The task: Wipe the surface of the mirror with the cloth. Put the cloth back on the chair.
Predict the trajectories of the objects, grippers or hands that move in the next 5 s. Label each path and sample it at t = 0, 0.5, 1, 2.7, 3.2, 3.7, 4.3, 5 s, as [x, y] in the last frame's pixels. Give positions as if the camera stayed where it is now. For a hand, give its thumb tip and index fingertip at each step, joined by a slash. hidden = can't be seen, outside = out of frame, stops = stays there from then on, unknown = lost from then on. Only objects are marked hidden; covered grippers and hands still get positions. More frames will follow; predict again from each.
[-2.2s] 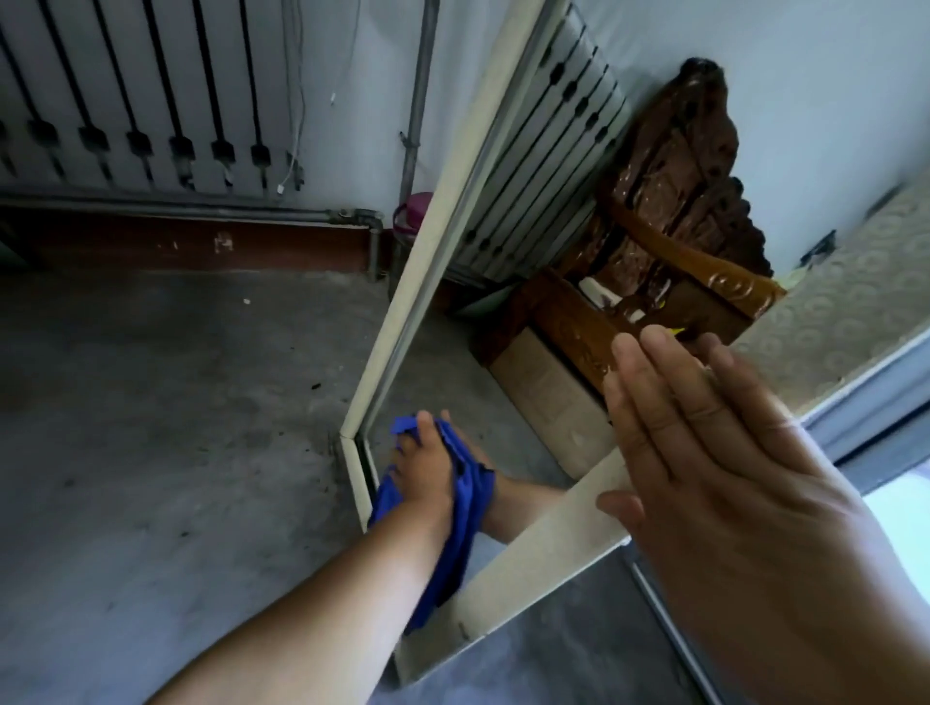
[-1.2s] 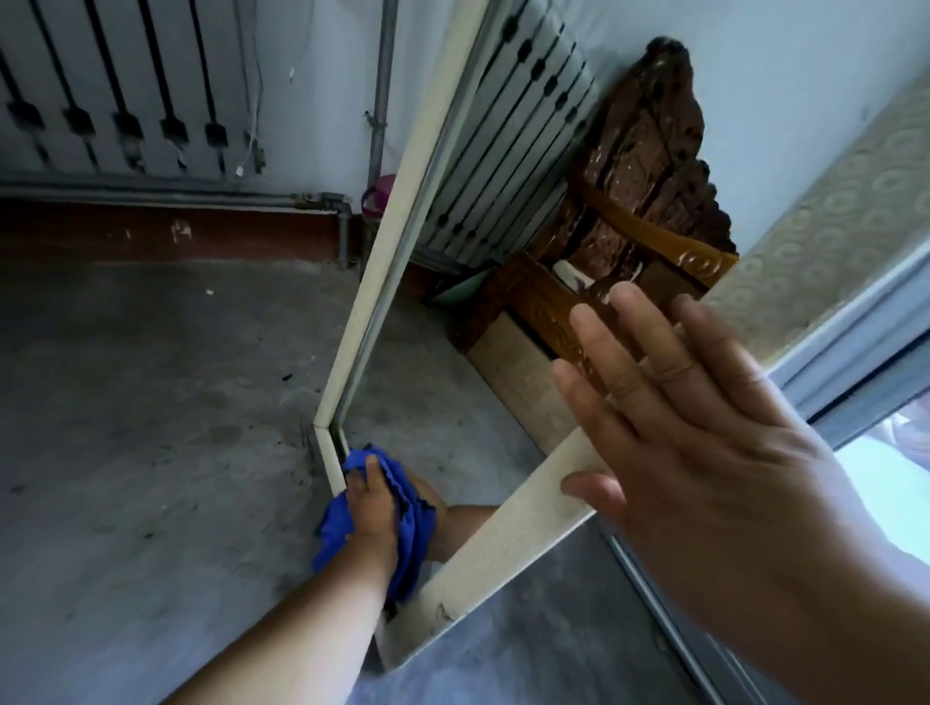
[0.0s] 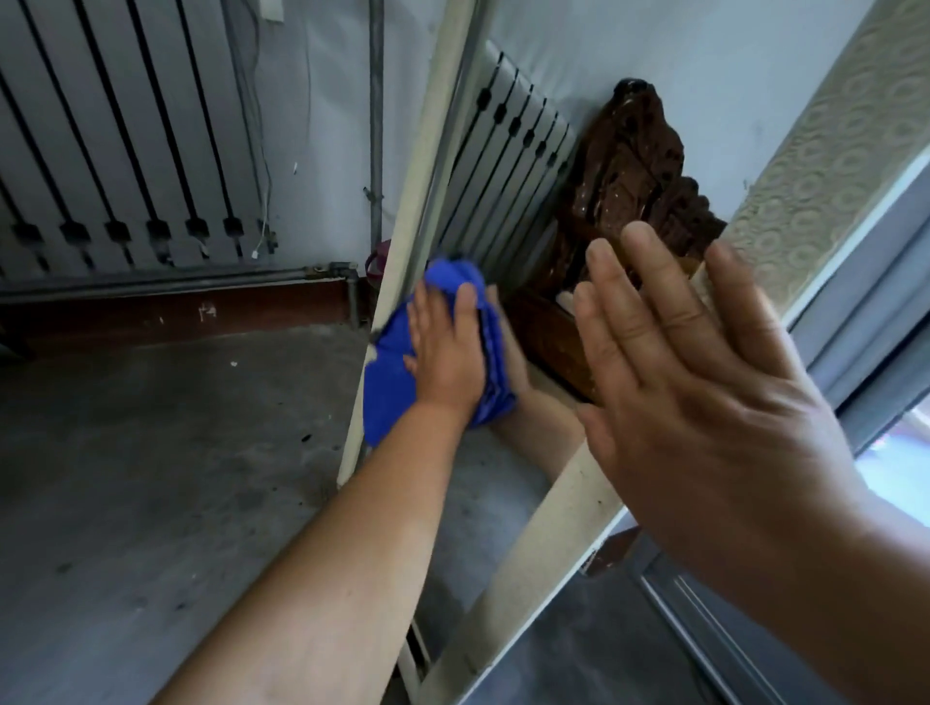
blue cloth: [429, 356] [467, 430] [408, 359] [415, 328] [403, 312] outside hidden hidden
tall cream-framed mirror: [581, 247] [576, 241] [584, 233] [631, 162] outside hidden hidden hidden
left hand: [466, 288]/[428, 275] [479, 337]/[446, 352] [437, 315]/[409, 297] [373, 236]/[409, 252] outside/[304, 112] unknown
right hand: [590, 375]/[617, 246] [608, 396]/[632, 266] [641, 407]/[624, 283] [579, 417]/[545, 345] [808, 317]/[675, 305] unknown

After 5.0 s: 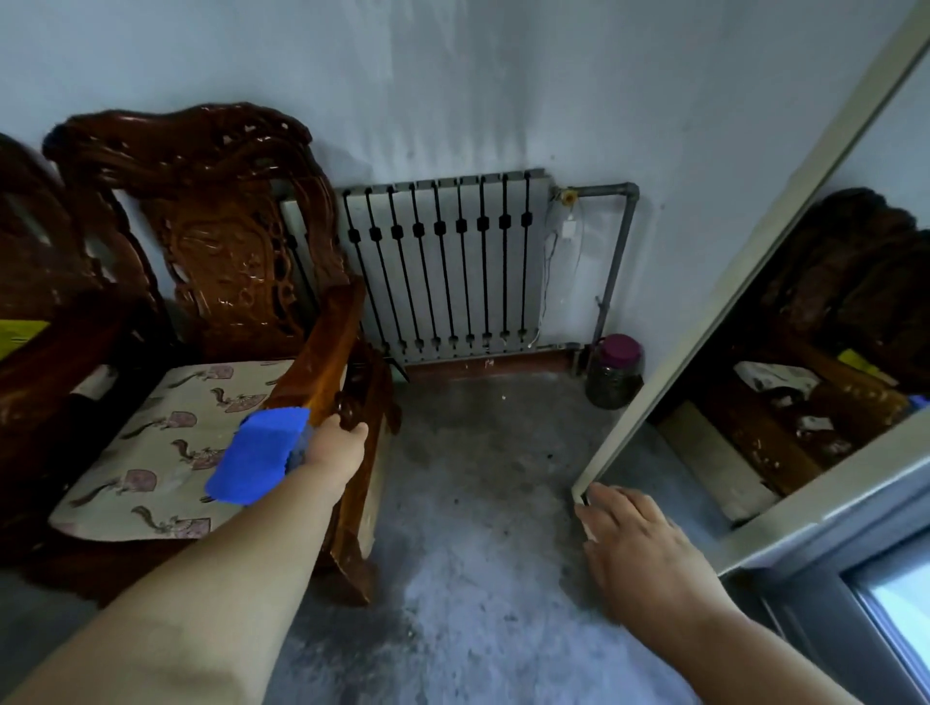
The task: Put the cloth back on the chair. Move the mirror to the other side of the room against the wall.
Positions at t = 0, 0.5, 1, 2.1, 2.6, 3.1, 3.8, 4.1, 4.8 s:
tall cream-framed mirror: [806, 363] outside outside outside outside outside outside [890, 35] [671, 84]
left hand: [359, 420]/[333, 414] [557, 419]/[536, 403] outside/[918, 347] outside outside outside outside outside outside
right hand: [583, 533]/[568, 492] [736, 511]/[705, 468] outside outside outside outside [909, 21]/outside [808, 25]/outside [691, 50]/[702, 70]

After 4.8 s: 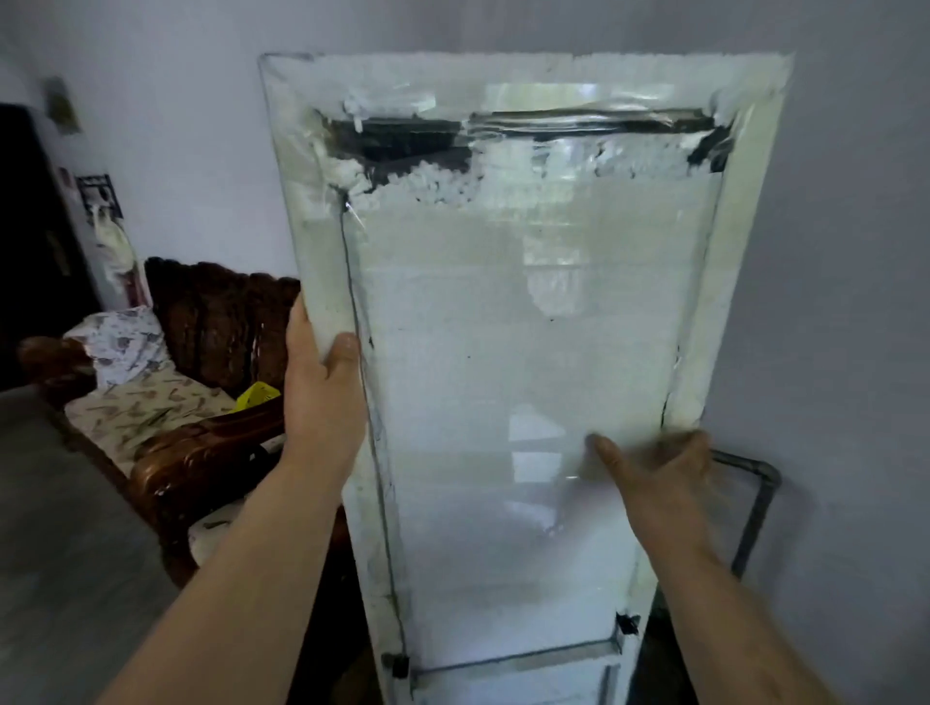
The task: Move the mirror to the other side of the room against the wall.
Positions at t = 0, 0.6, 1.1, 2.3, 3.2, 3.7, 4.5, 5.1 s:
tall cream-framed mirror: [516, 472] [496, 450] [496, 445] [132, 546] outside outside outside outside
left hand: [340, 331]/[312, 282] [340, 436]/[344, 439] [343, 441]/[350, 470] outside outside outside outside outside
right hand: [588, 435]/[674, 435] [578, 418]/[624, 410] [582, 424]/[626, 421] [279, 472]/[332, 463] outside outside outside outside

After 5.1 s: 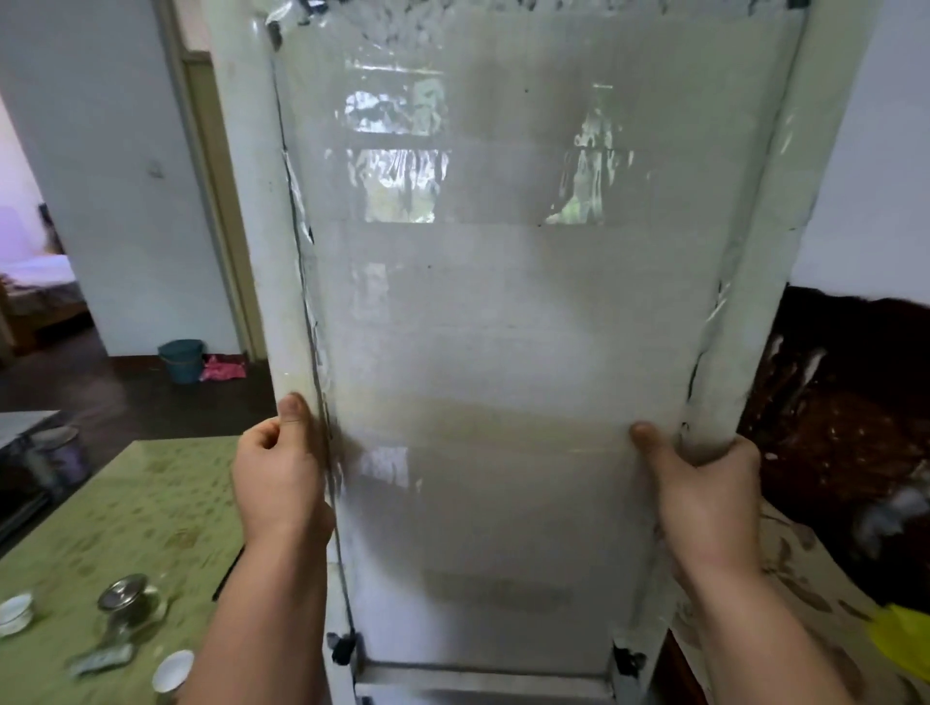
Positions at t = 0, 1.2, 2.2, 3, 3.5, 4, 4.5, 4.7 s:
tall cream-framed mirror: [506, 422] [449, 260] [421, 238] [393, 229] [377, 227] [365, 225] [351, 223] [344, 224]
left hand: [284, 388]/[295, 454] [364, 247]/[370, 268] [363, 231]/[368, 245] [345, 222]/[350, 233] [333, 221]/[336, 232] [324, 219]/[328, 230] [318, 220]/[321, 230] [313, 223]/[314, 232]
right hand: [637, 417]/[692, 424] [495, 259]/[518, 262] [450, 235]/[464, 239] [420, 230]/[433, 231] [400, 225]/[412, 226] [387, 224]/[398, 226] [369, 221]/[375, 223] [361, 221]/[367, 223]

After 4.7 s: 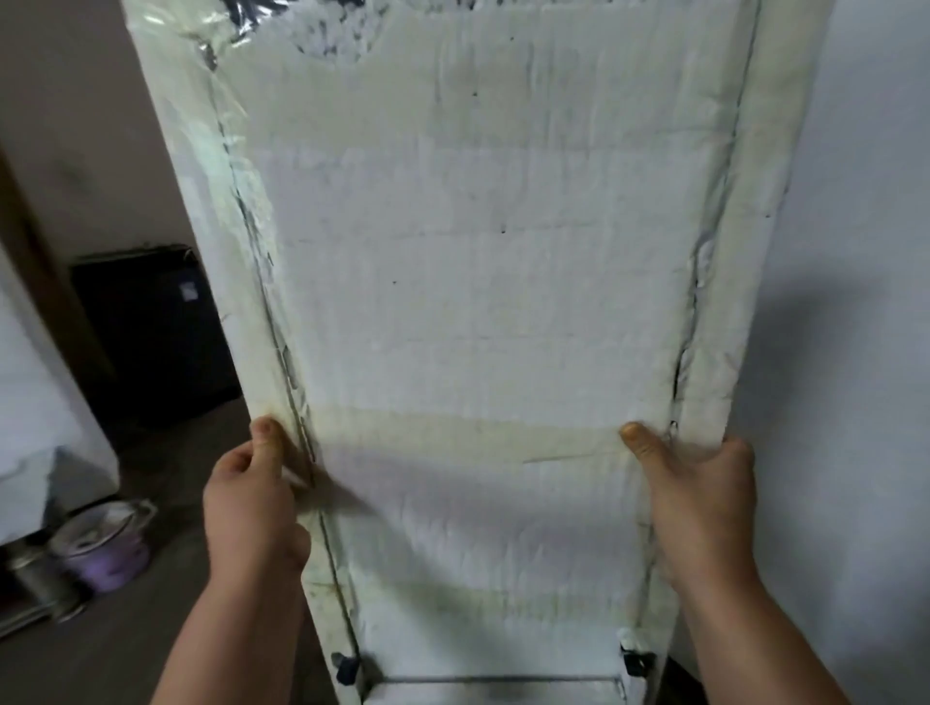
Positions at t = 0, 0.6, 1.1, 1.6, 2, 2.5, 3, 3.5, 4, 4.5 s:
tall cream-framed mirror: [491, 429] [506, 394] [481, 450] [581, 551] [690, 641] [784, 598] [906, 625] outside outside outside
left hand: [254, 416]/[283, 446] [276, 441]/[308, 476] [211, 645]/[254, 656] outside unknown
right hand: [625, 423]/[680, 423] [602, 365]/[616, 356] [554, 389]/[558, 375] [596, 440]/[560, 422] [644, 491]/[613, 475] [672, 458]/[628, 443] [731, 457]/[679, 428] outside unknown

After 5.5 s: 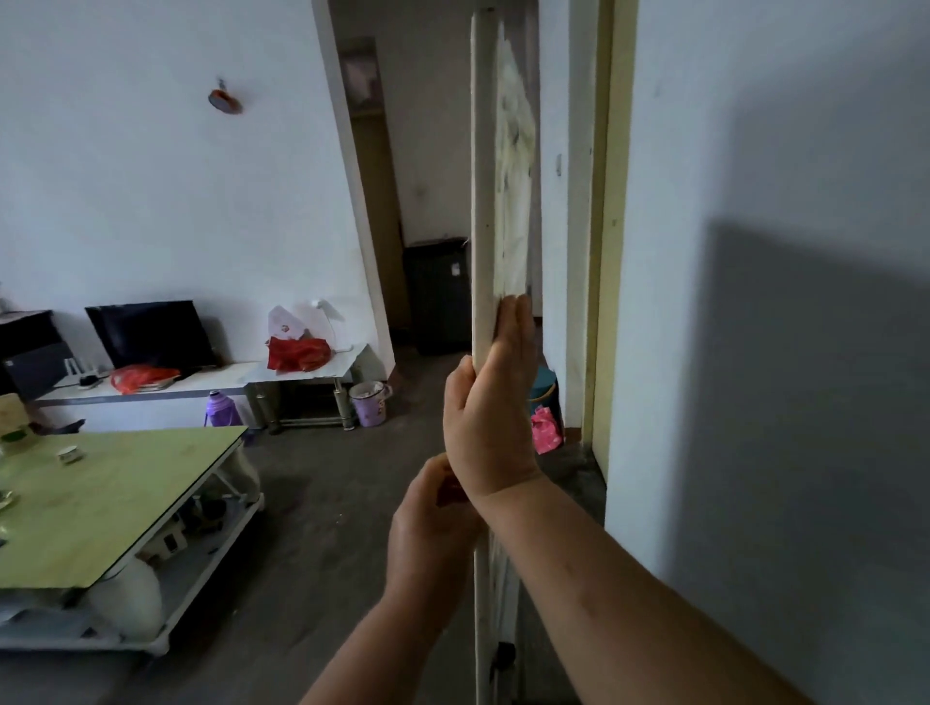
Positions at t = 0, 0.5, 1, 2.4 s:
tall cream-framed mirror: [497, 458] [572, 449] [669, 450] [734, 450]
left hand: [493, 493]/[486, 458] [598, 517]/[584, 488] [700, 546]/[689, 500] [725, 532]/[734, 492]
right hand: [468, 355]/[510, 305] [586, 360]/[632, 305] [717, 369]/[759, 324] [871, 389]/[900, 370]

